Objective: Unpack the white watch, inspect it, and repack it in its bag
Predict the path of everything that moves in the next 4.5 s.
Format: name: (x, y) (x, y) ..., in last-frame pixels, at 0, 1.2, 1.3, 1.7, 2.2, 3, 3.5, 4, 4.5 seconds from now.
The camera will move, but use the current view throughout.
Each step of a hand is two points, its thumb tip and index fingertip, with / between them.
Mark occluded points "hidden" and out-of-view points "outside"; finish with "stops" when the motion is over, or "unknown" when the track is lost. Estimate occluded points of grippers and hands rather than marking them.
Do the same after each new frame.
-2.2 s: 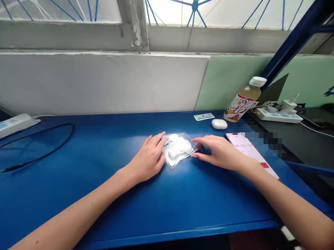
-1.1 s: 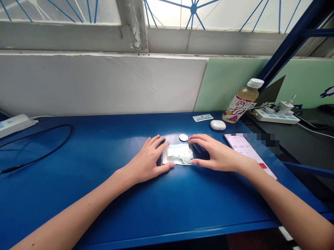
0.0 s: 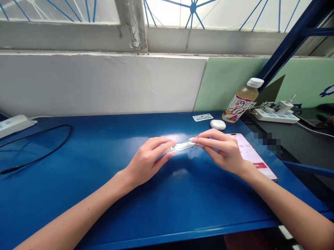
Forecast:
clear plastic watch bag with white card and round tag: (182, 147) (181, 156) (181, 156) (180, 156) (181, 156) (180, 156) (181, 157) (180, 156) (176, 155)
left hand: (171, 154)/(177, 145) (174, 168)/(177, 146) (175, 168)/(176, 146) (174, 167)/(175, 147) (175, 166)/(176, 148) (175, 167)/(175, 147) (175, 166)/(174, 148) (174, 166)/(174, 149) (170, 163)/(173, 146)
right hand: (202, 144)/(191, 143) (192, 165)/(186, 146) (192, 167)/(186, 147) (192, 166)/(184, 148) (191, 166)/(183, 146) (189, 165)/(183, 148) (195, 153)/(182, 149) (197, 152)/(182, 147) (194, 154)/(185, 151)

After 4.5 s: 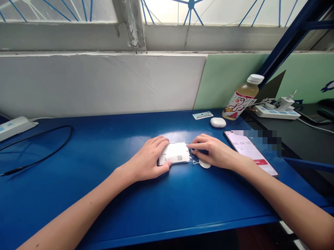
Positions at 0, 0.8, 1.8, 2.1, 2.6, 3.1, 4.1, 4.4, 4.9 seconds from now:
white wristwatch: hidden hidden (195, 152) (196, 151) (209, 122) (192, 139) (178, 126) (177, 129) (175, 130)
left hand: (171, 162)/(173, 145) (175, 160)/(174, 146) (176, 163)/(171, 145) (176, 163)/(171, 146) (175, 162)/(171, 146) (174, 155)/(170, 126) (180, 146)/(190, 158) (181, 148)/(197, 160) (182, 148)/(193, 154)
right hand: (194, 152)/(185, 150) (189, 157)/(185, 152) (196, 159)/(191, 151) (193, 158)/(188, 151) (217, 122)/(208, 116) (198, 141)/(189, 133) (179, 119)/(168, 118) (174, 124)/(164, 121) (173, 123)/(162, 125)

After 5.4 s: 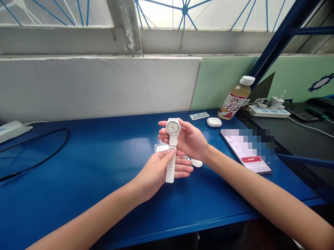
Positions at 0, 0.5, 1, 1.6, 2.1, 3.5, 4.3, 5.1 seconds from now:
white wristwatch: (173, 131) (176, 133) (180, 128) (177, 126) (177, 126) (186, 115) (175, 140) (174, 140)
left hand: (176, 149)/(185, 157) (182, 151)/(188, 154) (179, 148)/(188, 155) (182, 151)/(192, 154) (185, 157)/(195, 161) (160, 133)/(180, 139) (182, 147)/(189, 154) (178, 145)/(184, 154)
right hand: (177, 119)/(161, 124) (177, 117)/(172, 126) (181, 114)/(172, 116) (172, 126)/(161, 123) (171, 126)/(161, 121) (191, 104)/(188, 107) (176, 119)/(162, 127) (183, 115)/(160, 123)

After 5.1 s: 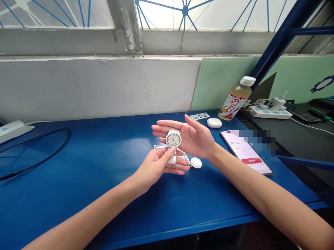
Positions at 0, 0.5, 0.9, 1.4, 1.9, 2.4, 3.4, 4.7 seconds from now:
clear plastic watch bag with white card and round tag: (172, 154) (172, 154) (172, 154) (180, 153) (176, 152) stops
white wristwatch: (173, 140) (173, 139) (171, 142) (191, 131) (198, 142) (190, 147) (183, 149) hidden
left hand: (177, 146)/(184, 155) (176, 143)/(181, 150) (164, 149)/(169, 140) (179, 162)/(173, 134) (177, 160)/(176, 143) (174, 158)/(175, 144) (176, 159)/(175, 145) (179, 169)/(176, 145)
right hand: (183, 116)/(159, 123) (183, 116)/(162, 122) (177, 147)/(167, 137) (199, 132)/(192, 129) (204, 145)/(198, 141) (199, 153)/(190, 145) (188, 153)/(183, 149) (190, 150)/(183, 145)

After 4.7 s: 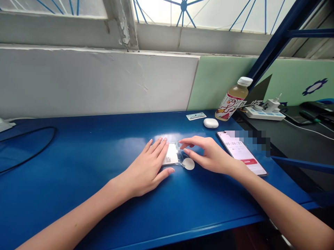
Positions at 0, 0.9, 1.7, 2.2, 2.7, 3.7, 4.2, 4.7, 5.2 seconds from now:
clear plastic watch bag with white card and round tag: (170, 153) (167, 155) (170, 154) (173, 153) (180, 147) (183, 157) (181, 160) (176, 156) (175, 157)
white wristwatch: hidden hidden hidden hidden (185, 143) (183, 151) (182, 153) (176, 152) (177, 152)
left hand: (173, 171)/(171, 145) (174, 170)/(171, 146) (170, 163)/(171, 147) (171, 162)/(177, 147) (169, 148)/(173, 144) (163, 145)/(162, 146) (163, 149)/(161, 140) (172, 177)/(168, 141) (172, 178)/(168, 142)
right hand: (186, 151)/(178, 146) (182, 162)/(173, 157) (183, 159)/(175, 154) (186, 148)/(177, 146) (191, 138)/(188, 137) (186, 140)/(183, 138) (187, 173)/(178, 142) (187, 174)/(179, 138) (187, 175)/(179, 137)

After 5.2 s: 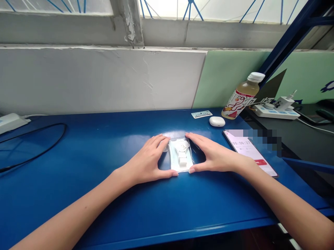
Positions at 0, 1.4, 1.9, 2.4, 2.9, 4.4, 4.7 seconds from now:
clear plastic watch bag with white card and round tag: (181, 154) (180, 155) (180, 153) (180, 153) (176, 148) (177, 144) (177, 147)
left hand: (177, 175)/(173, 140) (166, 150)/(168, 139) (174, 159)/(170, 135) (174, 170)/(173, 136) (172, 161)/(167, 136) (169, 152)/(162, 123) (170, 156)/(169, 136)
right hand: (192, 173)/(184, 134) (191, 172)/(185, 136) (192, 170)/(186, 133) (192, 170)/(183, 138) (193, 153)/(187, 138) (192, 142)/(189, 143) (191, 144)/(187, 137)

